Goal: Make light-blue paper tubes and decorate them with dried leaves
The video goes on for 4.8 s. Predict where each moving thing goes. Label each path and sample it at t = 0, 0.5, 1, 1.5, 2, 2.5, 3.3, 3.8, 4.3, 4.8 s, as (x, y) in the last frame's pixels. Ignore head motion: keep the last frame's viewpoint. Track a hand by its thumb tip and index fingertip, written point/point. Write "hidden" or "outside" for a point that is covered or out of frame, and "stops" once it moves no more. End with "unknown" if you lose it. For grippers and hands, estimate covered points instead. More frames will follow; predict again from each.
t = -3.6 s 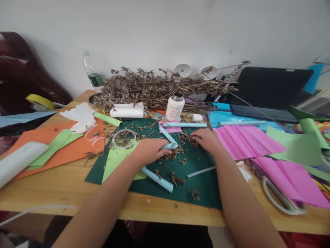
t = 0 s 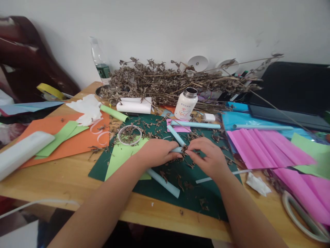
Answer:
light-blue paper tube: (173, 151) (174, 152) (172, 150) (173, 150) (173, 151) (173, 150) (174, 150) (173, 150) (171, 149) (167, 144)
pinch of dried leaf bits: (184, 150) (183, 151) (185, 149) (184, 149) (183, 151) (184, 149) (183, 149) (184, 149) (180, 148) (177, 143)
left hand: (181, 155)/(172, 152) (181, 156)/(173, 152) (182, 155)/(172, 151) (181, 154)/(172, 150) (180, 155)/(174, 150) (181, 155)/(172, 150) (182, 155)/(174, 151) (181, 155)/(173, 150) (180, 154)/(172, 150) (174, 148)/(171, 141)
right hand: (188, 151)/(188, 152) (189, 159)/(182, 156) (193, 153)/(191, 151) (198, 155)/(190, 150) (191, 158)/(183, 153) (193, 151)/(191, 147) (190, 157)/(181, 152) (193, 152)/(185, 146) (188, 158)/(179, 150) (188, 155)/(179, 143)

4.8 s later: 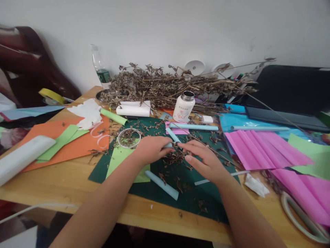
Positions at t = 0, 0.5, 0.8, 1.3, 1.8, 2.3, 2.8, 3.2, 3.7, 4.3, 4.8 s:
light-blue paper tube: (166, 146) (167, 146) (167, 144) (165, 143) (166, 144) (168, 147) (171, 153) (171, 151) (171, 149) (171, 146) (171, 144)
left hand: (173, 150)/(169, 144) (174, 150)/(169, 143) (173, 148)/(169, 143) (171, 145)/(166, 143) (173, 147)/(168, 143) (175, 150)/(170, 145) (177, 157)/(169, 152) (177, 156)/(169, 152) (177, 153)/(172, 147) (176, 150)/(172, 145) (175, 147)/(172, 143)
right hand: (186, 156)/(177, 145) (182, 163)/(175, 144) (189, 152)/(181, 142) (181, 156)/(173, 145) (182, 155)/(175, 143) (189, 151)/(182, 143) (185, 155)/(180, 152) (185, 154)/(181, 152) (184, 159)/(176, 151) (184, 158)/(177, 145) (188, 154)/(179, 148)

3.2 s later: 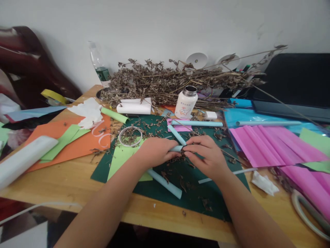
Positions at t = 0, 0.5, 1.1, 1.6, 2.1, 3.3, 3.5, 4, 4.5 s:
light-blue paper tube: (173, 149) (173, 147) (173, 144) (173, 142) (174, 143) (175, 144) (177, 145) (176, 144) (239, 170)
left hand: (179, 154)/(171, 151) (180, 151)/(174, 145) (178, 148)/(174, 143) (177, 145)/(174, 141) (178, 146)/(174, 140) (181, 148)/(177, 139) (183, 149)/(177, 142) (171, 126)/(176, 131) (254, 175)/(244, 174)
right hand: (188, 153)/(184, 150) (186, 157)/(178, 149) (187, 156)/(179, 142) (191, 152)/(181, 146) (188, 153)/(180, 144) (191, 153)/(181, 142) (199, 152)/(187, 142) (222, 180)/(220, 179) unknown

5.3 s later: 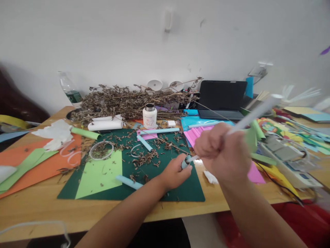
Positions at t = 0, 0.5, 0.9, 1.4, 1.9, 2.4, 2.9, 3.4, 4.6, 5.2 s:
translucent white rod: (230, 133) (221, 133) (225, 138) (213, 137) (227, 144) (221, 142) (219, 138) (220, 138) (208, 141) (217, 144)
right hand: (249, 132)/(224, 152) (235, 130)/(216, 152) (236, 136)/(217, 156) (229, 136)/(215, 158) (247, 142)/(223, 163) (238, 142)/(213, 158) (239, 133)/(218, 152) (242, 130)/(219, 150) (221, 139)/(201, 152) (234, 143)/(211, 160)

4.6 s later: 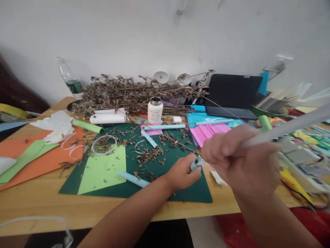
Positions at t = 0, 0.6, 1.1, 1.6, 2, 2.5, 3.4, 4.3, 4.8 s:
translucent white rod: (246, 143) (258, 148) (242, 141) (237, 140) (236, 144) (237, 143) (248, 154) (258, 157) (259, 155)
right hand: (269, 142)/(232, 156) (290, 148)/(244, 166) (269, 140)/(237, 160) (262, 136)/(232, 156) (257, 146)/(228, 162) (264, 147)/(233, 163) (278, 157)/(237, 170) (281, 159)/(240, 172) (266, 161)/(234, 173)

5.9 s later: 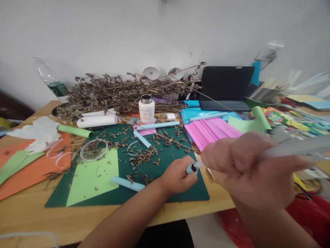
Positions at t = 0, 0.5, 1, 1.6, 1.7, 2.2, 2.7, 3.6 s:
translucent white rod: (265, 154) (248, 146) (247, 139) (250, 163) (272, 161) (242, 152) (228, 151) (251, 157)
right hand: (265, 159)/(233, 176) (262, 154)/(231, 172) (244, 154)/(222, 172) (258, 174)/(229, 187) (264, 162)/(234, 182) (264, 162)/(235, 180) (240, 160)/(220, 174) (244, 161)/(222, 177)

